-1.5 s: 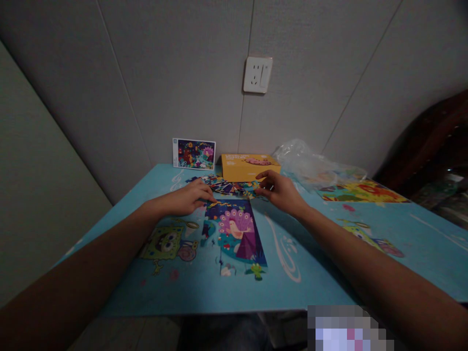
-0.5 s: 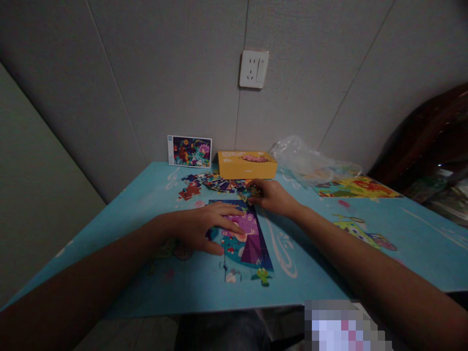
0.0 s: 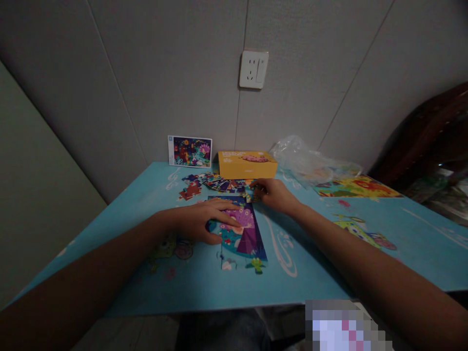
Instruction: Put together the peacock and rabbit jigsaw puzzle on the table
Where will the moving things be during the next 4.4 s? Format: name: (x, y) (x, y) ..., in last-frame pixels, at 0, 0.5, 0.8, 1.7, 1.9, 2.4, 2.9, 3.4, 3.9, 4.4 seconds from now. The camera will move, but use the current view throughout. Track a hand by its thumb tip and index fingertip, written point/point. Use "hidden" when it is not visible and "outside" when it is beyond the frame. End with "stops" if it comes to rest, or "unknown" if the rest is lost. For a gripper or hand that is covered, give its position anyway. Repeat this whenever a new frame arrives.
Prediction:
light blue and white puzzle piece: hidden hidden hidden hidden hidden hidden (250, 187) (235, 197) (234, 198) (224, 183)
yellow and turquoise puzzle piece: (250, 192) (247, 193) (239, 196) (274, 190) hidden hidden hidden hidden hidden hidden
left hand: (218, 241)/(243, 228) (216, 236)/(237, 223) (225, 211)/(231, 194) (220, 208)/(222, 204) (221, 211)/(223, 205) (216, 232)/(229, 205) (220, 232)/(231, 204) (227, 204)/(232, 196) (227, 210)/(236, 190) (220, 194)/(220, 176)
right hand: (259, 193)/(250, 189) (252, 192)/(253, 192) (242, 196)/(247, 195) (281, 188)/(283, 181) (270, 185)/(269, 182) (259, 195)/(262, 188) (249, 189)/(252, 174) (237, 198)/(238, 180) (237, 196)/(237, 183) (241, 199)/(239, 197)

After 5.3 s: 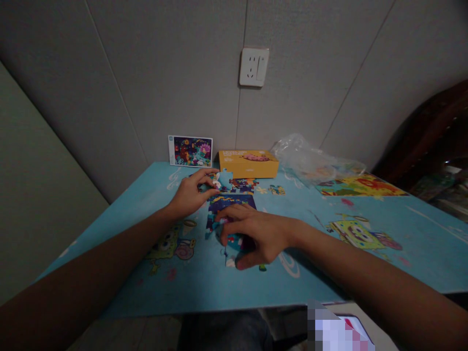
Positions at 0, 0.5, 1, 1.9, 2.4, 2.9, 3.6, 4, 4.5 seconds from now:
light blue and white puzzle piece: (223, 180) (223, 180) (226, 183) (227, 184) (221, 220) (215, 254) (213, 258) stops
left hand: (219, 191)/(218, 172) (220, 190)/(218, 172) (222, 194)/(221, 175) (222, 196)/(223, 176) (225, 216)/(221, 207) (220, 245)/(218, 236) (211, 250)/(207, 241) (211, 252)/(209, 245) (213, 252)/(209, 245)
right hand: (241, 271)/(226, 247) (235, 216)/(241, 227) (250, 196)/(243, 194) (245, 191)/(243, 171) (227, 220)/(233, 212) (223, 247)/(231, 244) (223, 250)/(226, 244) (223, 249)/(229, 246) (223, 249)/(231, 244)

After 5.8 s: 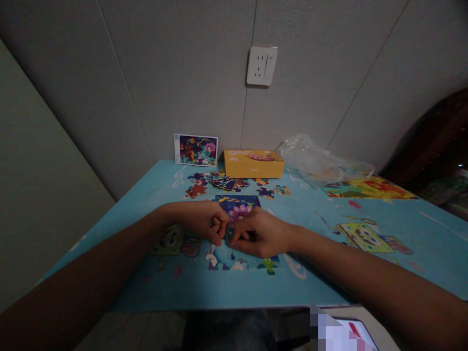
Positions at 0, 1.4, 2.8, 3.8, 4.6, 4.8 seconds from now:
left hand: (220, 247)/(218, 240) (214, 206)/(212, 203) (207, 192)/(194, 191) (217, 193)/(219, 178) (215, 191)/(211, 185) (222, 194)/(224, 180)
right hand: (235, 246)/(237, 250) (250, 222)/(261, 223) (255, 220)/(264, 220) (258, 185)/(260, 185) (262, 189)/(260, 189) (245, 194)/(241, 184)

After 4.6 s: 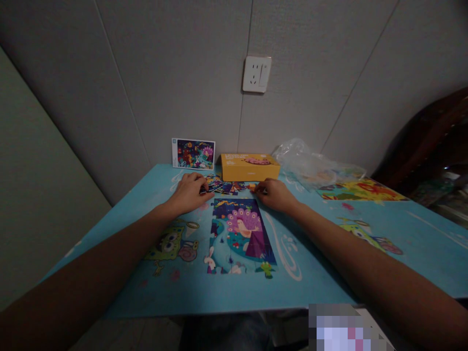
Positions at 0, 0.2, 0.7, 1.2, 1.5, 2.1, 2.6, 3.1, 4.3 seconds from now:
left hand: (212, 195)/(208, 189) (219, 197)/(221, 184) (210, 195)/(206, 183) (213, 202)/(214, 185) (220, 204)/(223, 186) (213, 191)/(207, 184) (213, 188)/(205, 183) (213, 188)/(207, 187) (204, 196)/(208, 191)
right hand: (258, 192)/(256, 192) (242, 197)/(238, 187) (241, 203)/(237, 196) (241, 203)/(237, 196) (241, 203)/(238, 196) (241, 203)/(237, 197) (241, 203)/(237, 196) (241, 203)/(237, 196) (236, 203)/(237, 199)

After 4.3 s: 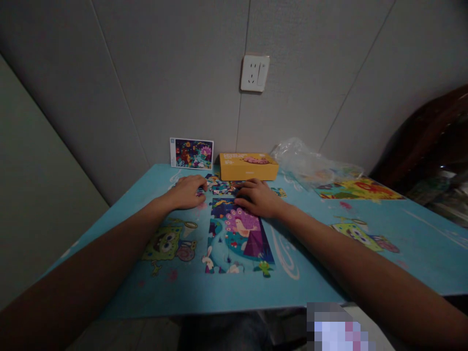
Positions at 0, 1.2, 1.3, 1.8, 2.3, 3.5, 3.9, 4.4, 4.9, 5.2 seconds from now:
teal rabbit puzzle piece: hidden hidden hidden hidden hidden (209, 181) (223, 182) (230, 191) (228, 189) (229, 185)
left hand: (202, 196)/(206, 191) (213, 195)/(211, 187) (213, 195)/(211, 188) (214, 194)/(213, 187) (218, 196)/(215, 191) (206, 181)/(205, 181) (221, 188)/(221, 177) (222, 199)/(225, 175) (226, 198)/(229, 178) (225, 194)/(228, 175)
right hand: (234, 202)/(235, 199) (233, 203)/(232, 197) (233, 203)/(232, 197) (233, 204)/(231, 198) (233, 204)/(230, 199) (234, 206)/(231, 200) (233, 198)/(226, 187) (238, 192)/(233, 189) (238, 192)/(234, 183) (236, 196)/(233, 175)

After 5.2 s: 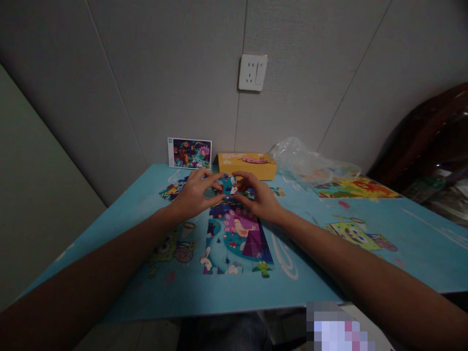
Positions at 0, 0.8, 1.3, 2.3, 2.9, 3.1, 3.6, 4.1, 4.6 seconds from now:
teal rabbit puzzle piece: (227, 185) (224, 194) (208, 200) (196, 264) stops
left hand: (223, 194)/(227, 175) (224, 193)/(224, 184) (211, 199)/(210, 190) (200, 253)/(181, 256) (201, 255)/(179, 251) (199, 256)/(180, 254) (204, 256)/(179, 254) (212, 239)/(188, 241) (203, 197)/(199, 199)
right hand: (235, 196)/(232, 175) (232, 205)/(226, 185) (225, 274)/(206, 245) (226, 251)/(212, 233) (219, 260)/(206, 224) (217, 291)/(200, 267) (220, 259)/(208, 249) (222, 246)/(213, 241) (240, 222)/(248, 228)

